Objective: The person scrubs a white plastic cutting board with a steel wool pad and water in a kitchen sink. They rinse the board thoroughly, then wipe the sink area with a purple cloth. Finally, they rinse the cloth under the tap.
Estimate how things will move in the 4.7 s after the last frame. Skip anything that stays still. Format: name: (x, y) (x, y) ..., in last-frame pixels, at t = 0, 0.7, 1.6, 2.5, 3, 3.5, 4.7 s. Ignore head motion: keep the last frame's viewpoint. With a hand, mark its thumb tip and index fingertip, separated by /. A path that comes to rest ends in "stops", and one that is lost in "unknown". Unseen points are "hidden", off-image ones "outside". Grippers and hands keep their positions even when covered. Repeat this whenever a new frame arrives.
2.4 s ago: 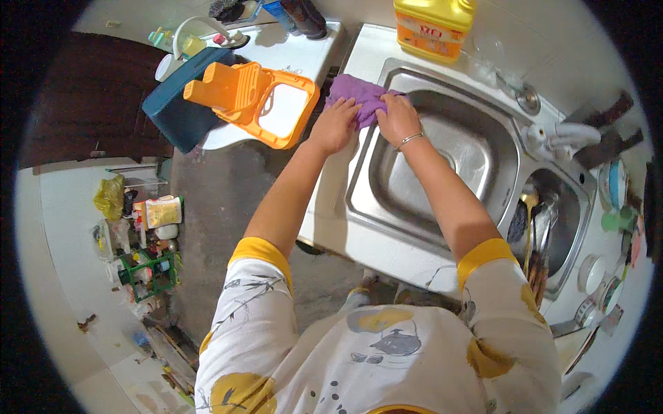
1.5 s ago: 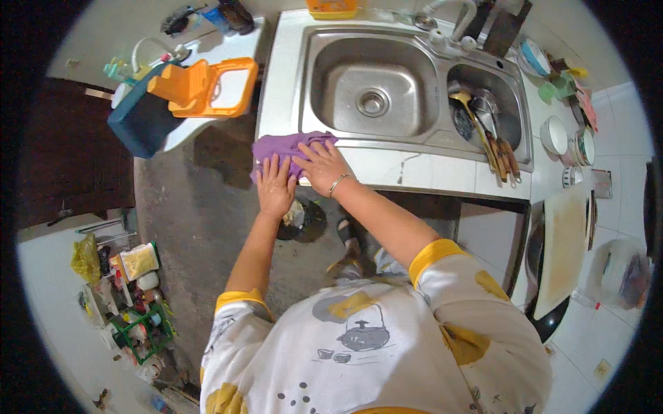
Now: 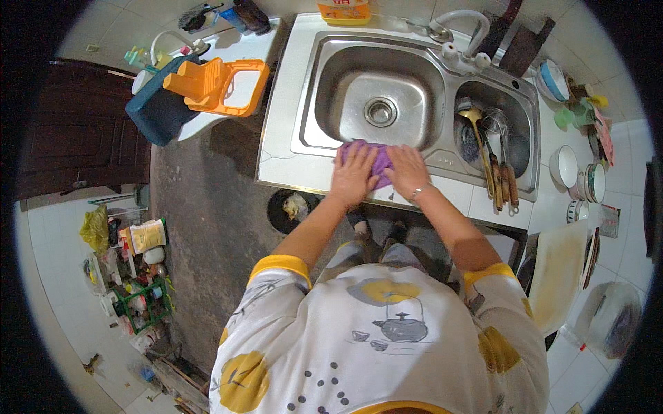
purple cloth: (371, 162) (373, 159) (450, 73) (396, 145) (294, 157) (279, 159) (273, 151)
left hand: (378, 176)/(374, 148) (373, 177)/(379, 151) (444, 94)/(450, 78) (403, 160)/(405, 152) (306, 176)/(300, 171) (289, 175)/(279, 166) (289, 165)/(281, 158)
right hand: (387, 172)/(390, 148) (399, 169)/(396, 156) (461, 94)/(460, 80) (411, 156)/(408, 150) (323, 168)/(306, 163) (290, 132)/(281, 131) (291, 136)/(271, 131)

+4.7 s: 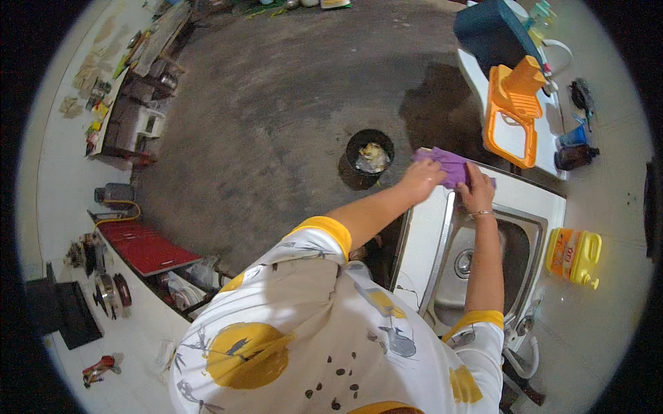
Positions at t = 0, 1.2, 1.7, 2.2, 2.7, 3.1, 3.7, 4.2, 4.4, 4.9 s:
purple cloth: (450, 167) (406, 173) (404, 176) (449, 206) (461, 190) (452, 170) (431, 228) (423, 259) (439, 236) (430, 228)
left hand: (435, 185)/(442, 176) (384, 143)/(399, 148) (386, 152)/(392, 149) (461, 185)/(471, 187) (443, 173)/(435, 151) (426, 195)/(437, 179) (413, 237)/(419, 230) (431, 243)/(433, 237) (435, 219)/(446, 199) (419, 239)/(426, 235)
right hand: (462, 186)/(468, 166) (452, 171)/(444, 175) (460, 186)/(446, 188) (453, 208)/(434, 192) (484, 198)/(493, 187) (448, 183)/(463, 164) (414, 244)/(426, 223) (438, 265)/(446, 255) (446, 241)/(462, 229) (417, 261)/(426, 242)

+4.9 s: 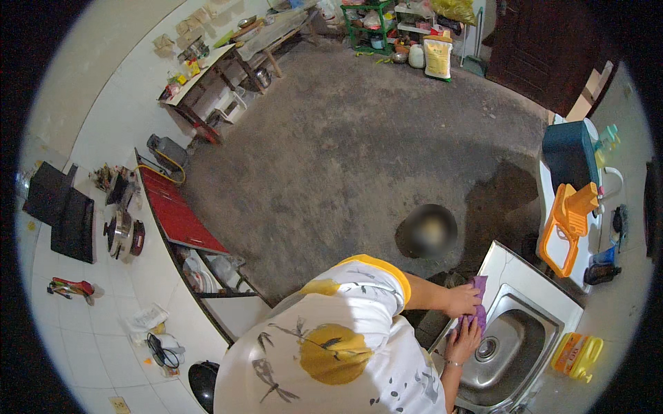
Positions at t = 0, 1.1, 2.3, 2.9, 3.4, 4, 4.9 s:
purple cloth: (476, 306) (412, 371) (473, 389) (498, 377) (509, 377) (514, 379) (514, 372)
left hand: (463, 314)/(469, 312) (428, 350)/(431, 357) (485, 374)/(474, 376) (497, 377)/(493, 379) (504, 375)/(513, 371) (519, 380)/(519, 376) (522, 365)/(517, 368)
right hand: (454, 331)/(468, 318) (403, 384)/(410, 383) (479, 404)/(481, 407) (483, 394)/(493, 397) (499, 384)/(507, 384) (507, 406)/(500, 413) (516, 372)/(512, 375)

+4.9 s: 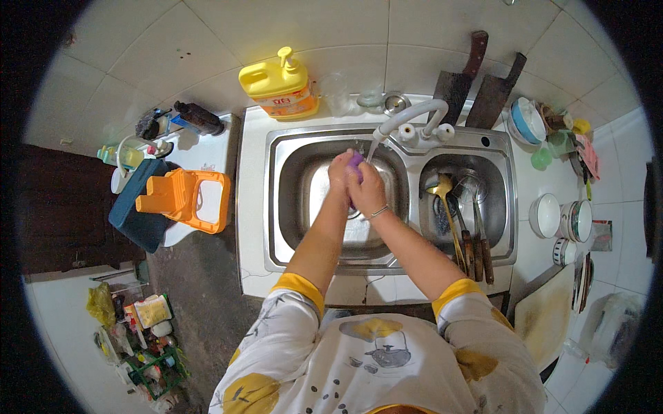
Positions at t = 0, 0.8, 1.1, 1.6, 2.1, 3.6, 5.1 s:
purple cloth: (355, 164) (375, 182) (360, 166) (363, 175) (359, 180) (362, 161) (366, 212)
left hand: (345, 152)/(353, 152) (363, 156)/(373, 161) (355, 157)/(362, 163) (350, 160)/(355, 158) (355, 156)/(367, 164) (358, 154)/(363, 146) (372, 224)/(370, 211)
right hand: (351, 171)/(358, 170) (371, 155)/(374, 163) (353, 166)/(358, 175) (366, 165)/(366, 160) (364, 160)/(367, 172) (408, 140)/(409, 123) (381, 210)/(355, 189)

